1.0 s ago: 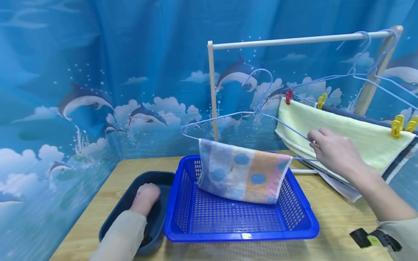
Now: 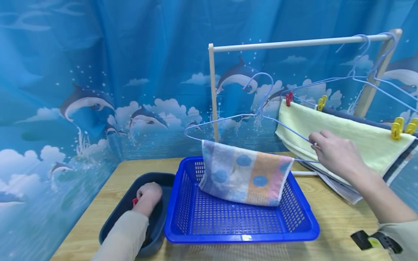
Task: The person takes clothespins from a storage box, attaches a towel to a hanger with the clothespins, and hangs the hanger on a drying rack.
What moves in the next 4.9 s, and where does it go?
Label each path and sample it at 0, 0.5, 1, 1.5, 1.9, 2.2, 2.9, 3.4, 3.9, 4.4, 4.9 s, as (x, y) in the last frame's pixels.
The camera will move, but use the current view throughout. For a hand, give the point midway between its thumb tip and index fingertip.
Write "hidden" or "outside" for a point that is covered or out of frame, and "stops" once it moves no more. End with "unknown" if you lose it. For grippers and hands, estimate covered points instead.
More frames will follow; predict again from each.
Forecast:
light blue wire hanger: (259, 115) (258, 115) (258, 116) (257, 116) (257, 116) (257, 116) (257, 117) (256, 118) (253, 119) stops
red clothespin: hidden (136, 195) (138, 186) hidden hidden hidden (167, 148) (187, 153) (200, 155) (201, 151) (207, 145)

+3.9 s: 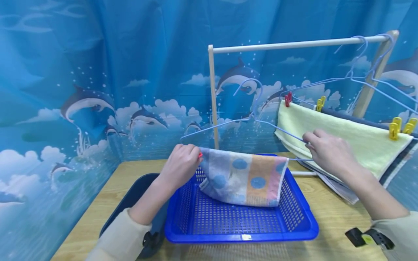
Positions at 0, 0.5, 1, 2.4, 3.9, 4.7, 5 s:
pastel polka-dot towel: (242, 178) (242, 179) (241, 179) (241, 180) (242, 183) (244, 186) (245, 188)
red clothespin: (200, 155) (201, 151) (206, 145) (242, 145) (271, 148) (280, 153) (279, 157)
left hand: (199, 158) (199, 153) (204, 145) (242, 141) (276, 152) (283, 155) (283, 155)

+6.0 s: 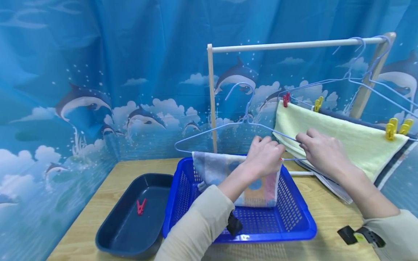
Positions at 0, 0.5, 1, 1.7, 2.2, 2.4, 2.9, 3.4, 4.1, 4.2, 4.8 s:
pastel polka-dot towel: (246, 191) (246, 191) (248, 194) (239, 189) (237, 183) (236, 182) stops
left hand: (282, 156) (281, 160) (280, 171) (256, 169) (237, 164) (230, 163) (212, 163) (190, 165) (154, 171) (152, 171) (148, 166)

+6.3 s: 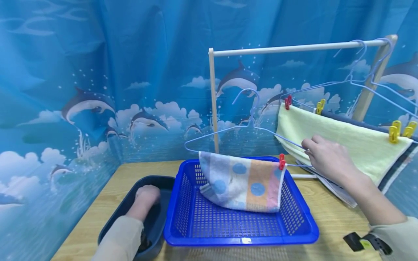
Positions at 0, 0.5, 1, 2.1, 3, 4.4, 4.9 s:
red clothespin: hidden hidden hidden hidden hidden (173, 154) (188, 151)

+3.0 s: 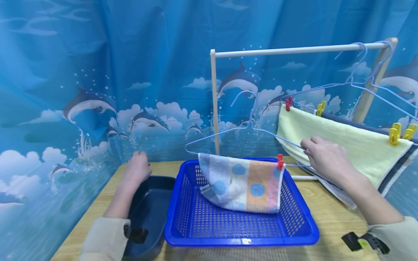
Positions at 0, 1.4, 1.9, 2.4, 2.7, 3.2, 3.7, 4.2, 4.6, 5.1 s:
red clothespin: hidden (174, 154) (189, 151) (196, 146) (202, 148) (203, 152) (202, 154) (202, 155) (202, 155) (202, 152)
left hand: (145, 165) (176, 154) (190, 152) (197, 147) (203, 151) (201, 154) (199, 156) (199, 156) (199, 157) (201, 152)

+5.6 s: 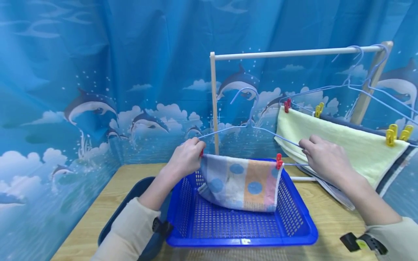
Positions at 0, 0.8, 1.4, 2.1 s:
light blue wire hanger: (250, 125) (254, 119) (274, 104) (308, 89)
pastel polka-dot towel: (238, 183) (242, 179) (252, 166) (275, 161)
red clothespin: (279, 161) (284, 157) (299, 148) (332, 140)
red clothespin: (201, 153) (203, 145) (216, 128) (240, 114)
left hand: (201, 152) (201, 147) (203, 145) (212, 140)
right hand: (303, 151) (310, 145) (332, 136) (378, 125)

